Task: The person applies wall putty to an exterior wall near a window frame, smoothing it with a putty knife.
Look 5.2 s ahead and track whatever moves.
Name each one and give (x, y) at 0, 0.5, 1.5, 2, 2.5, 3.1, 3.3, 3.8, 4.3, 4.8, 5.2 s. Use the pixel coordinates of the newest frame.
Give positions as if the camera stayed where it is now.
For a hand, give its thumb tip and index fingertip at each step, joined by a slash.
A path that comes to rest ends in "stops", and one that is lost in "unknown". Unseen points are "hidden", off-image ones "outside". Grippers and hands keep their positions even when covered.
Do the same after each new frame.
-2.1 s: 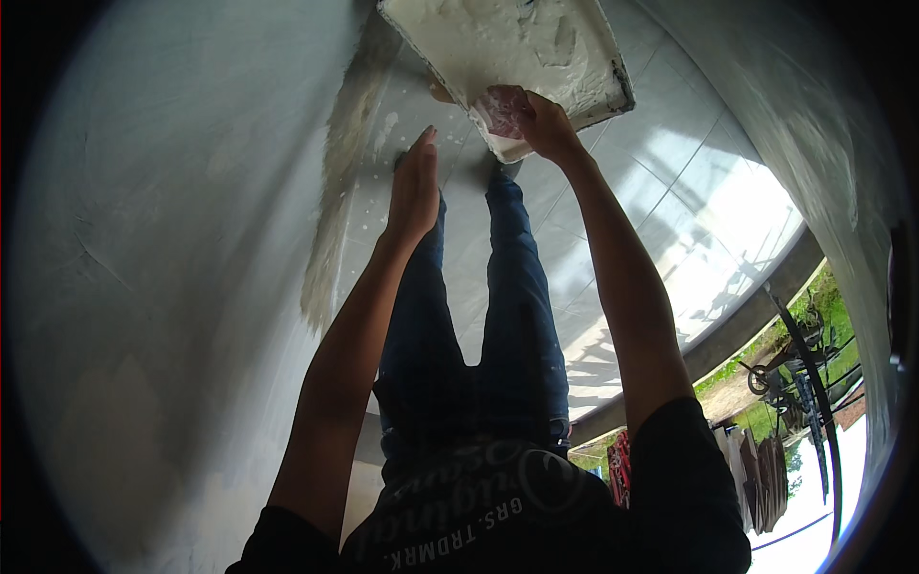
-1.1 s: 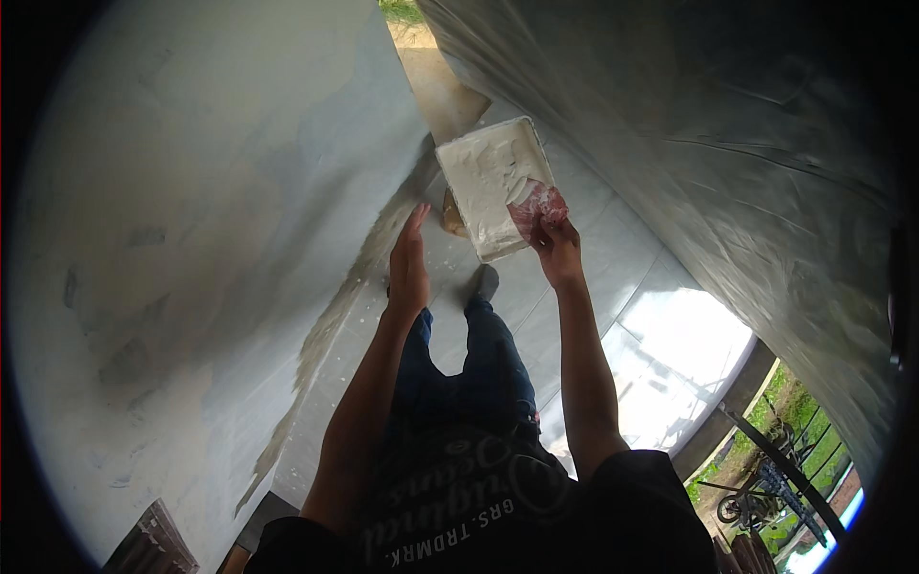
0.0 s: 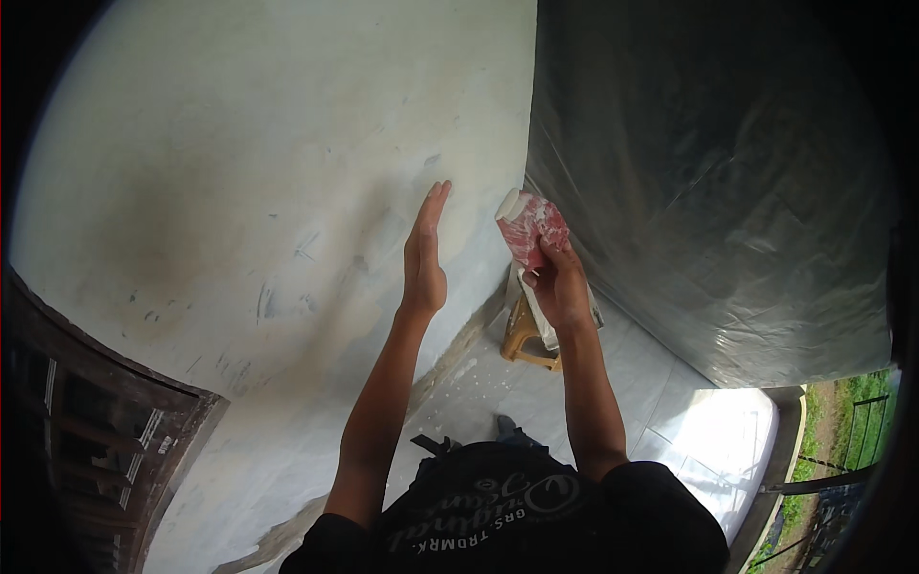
red hexagonal putty scraper: (533, 228) (401, 146) hidden hidden hidden hidden hidden hidden hidden hidden hidden
right hand: (546, 239)/(542, 229) (422, 154)/(408, 150) unknown

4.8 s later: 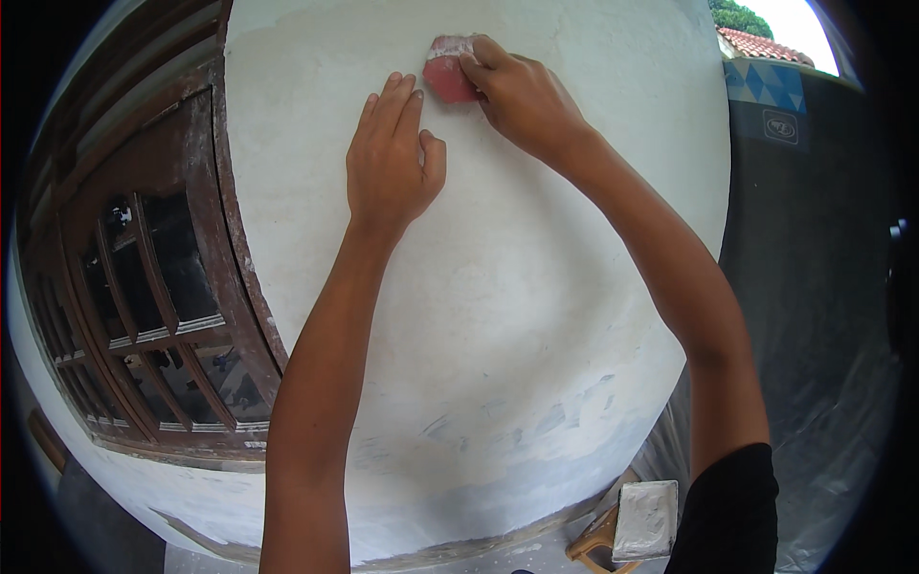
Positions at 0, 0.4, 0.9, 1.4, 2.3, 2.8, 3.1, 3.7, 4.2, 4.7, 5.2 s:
red hexagonal putty scraper: (458, 69) (452, 23) (475, 19) (496, 16) (470, 80) (493, 82) (515, 23) (541, 35) (534, 80) (509, 94) (482, 101)
right hand: (486, 78)/(475, 62) (476, 34)/(475, 24) (495, 15)/(497, 10) (514, 22)/(514, 19) (498, 93)/(486, 72) (513, 99)/(498, 71) (537, 24)/(529, 13) (561, 54)/(547, 35) (561, 92)/(547, 70) (537, 113)/(521, 89) (513, 105)/(495, 79)

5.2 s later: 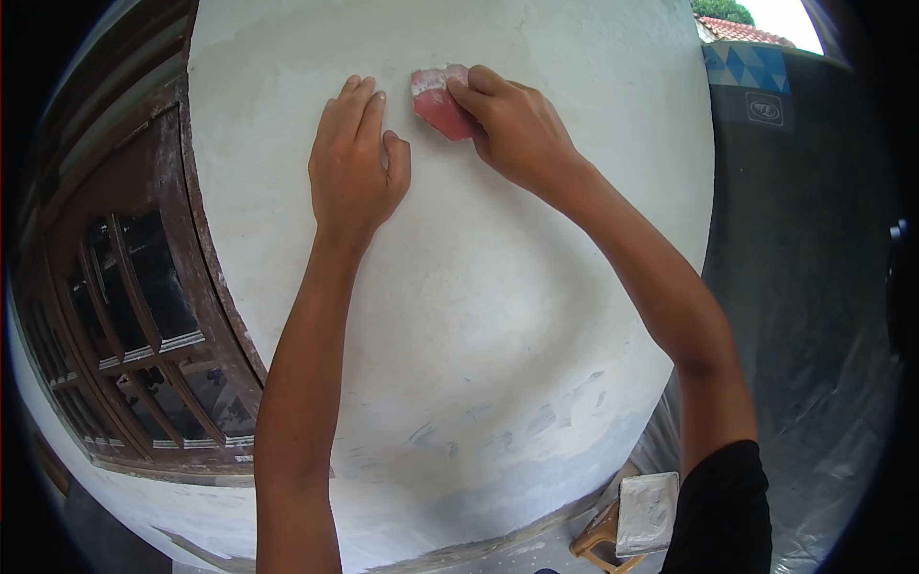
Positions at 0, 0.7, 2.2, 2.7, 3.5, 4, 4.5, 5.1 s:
red hexagonal putty scraper: (447, 102) (499, 25) (486, 64) (481, 30) (496, 25) (490, 15) (478, 44) (463, 7)
left hand: (374, 134)/(378, 96) (380, 131)/(384, 93) (383, 132)/(384, 96) stops
right hand: (479, 103)/(458, 78) (519, 44)/(501, 25) (504, 94)/(496, 73) (509, 45)/(498, 31) (519, 38)/(511, 23) (518, 43)/(508, 26) (517, 76)/(501, 56) (494, 32)/(486, 17)

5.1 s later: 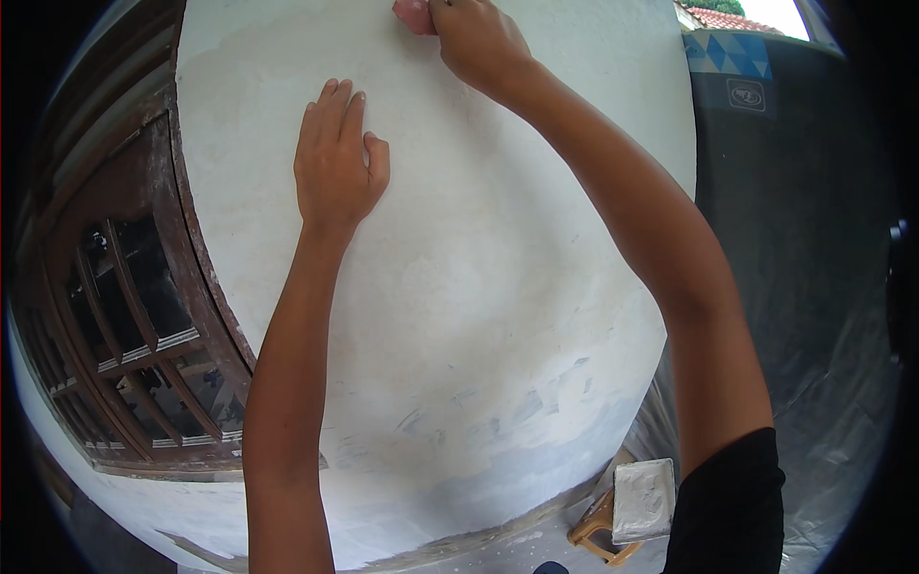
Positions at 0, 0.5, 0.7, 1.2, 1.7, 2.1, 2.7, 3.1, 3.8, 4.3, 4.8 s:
red hexagonal putty scraper: (421, 11) (421, 15) (413, 89) (452, 51) (444, 52) (451, 17) (450, 33) (451, 16) (598, 272) (690, 383) (672, 454)
right hand: (451, 33)/(444, 19) (456, 38)/(443, 22) (448, 102)/(429, 77) (484, 72)/(467, 49) (479, 71)/(460, 40) (478, 43)/(470, 23) (478, 49)/(472, 31) (472, 38)/(470, 22) (603, 292)/(595, 286) (694, 386)/(686, 382) (676, 458)/(674, 457)

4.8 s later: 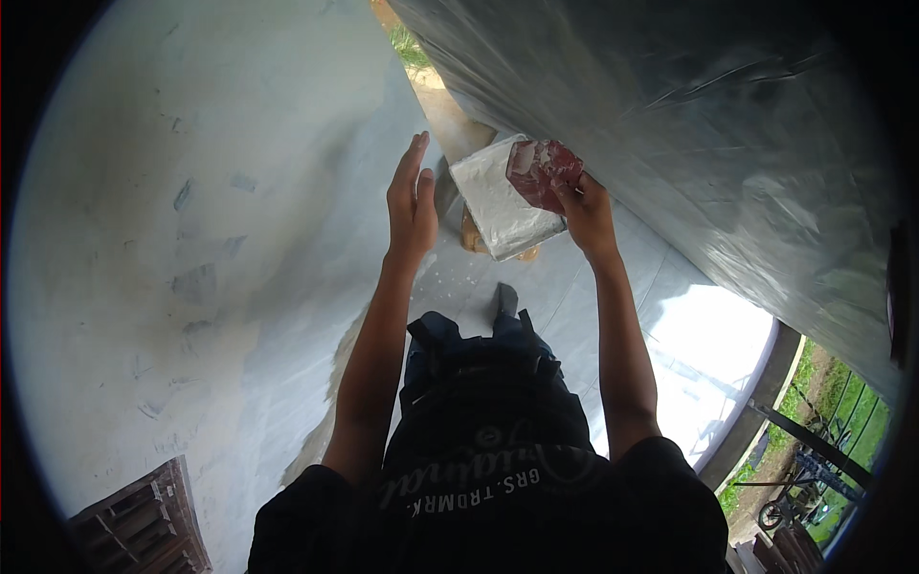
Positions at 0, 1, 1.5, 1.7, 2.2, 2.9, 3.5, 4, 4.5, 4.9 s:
red hexagonal putty scraper: (544, 175) (507, 226) (492, 193) (489, 199) (497, 197) (517, 170) (490, 96) (259, 17) hidden hidden
left hand: (427, 169)/(423, 136) (447, 225)/(451, 212) (443, 207)/(447, 197) (445, 205)/(448, 193) (435, 207)/(437, 194) (404, 188)/(408, 171) (265, 161)/(285, 107) unknown
right hand: (554, 182)/(550, 177) (517, 228)/(520, 224) (502, 195)/(505, 192) (498, 198)/(502, 195) (504, 193)/(509, 189) (531, 169)/(521, 163) (512, 110)/(494, 92) (301, 27)/(273, 7) unknown

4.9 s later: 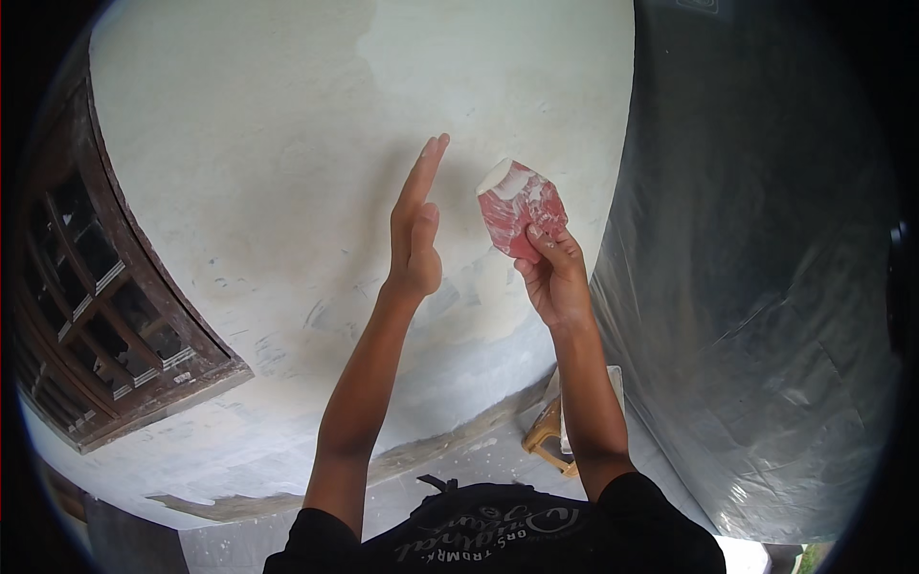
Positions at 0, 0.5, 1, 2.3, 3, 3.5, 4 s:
red hexagonal putty scraper: (523, 210) (520, 112) outside outside outside stops
left hand: (430, 201)/(432, 141) (396, 124)/(394, 69) (357, 33)/outside (359, 40)/(355, 3) (362, 40)/(357, 6) stops
right hand: (536, 229)/(527, 213) (530, 132)/(521, 119) outside outside outside outside outside

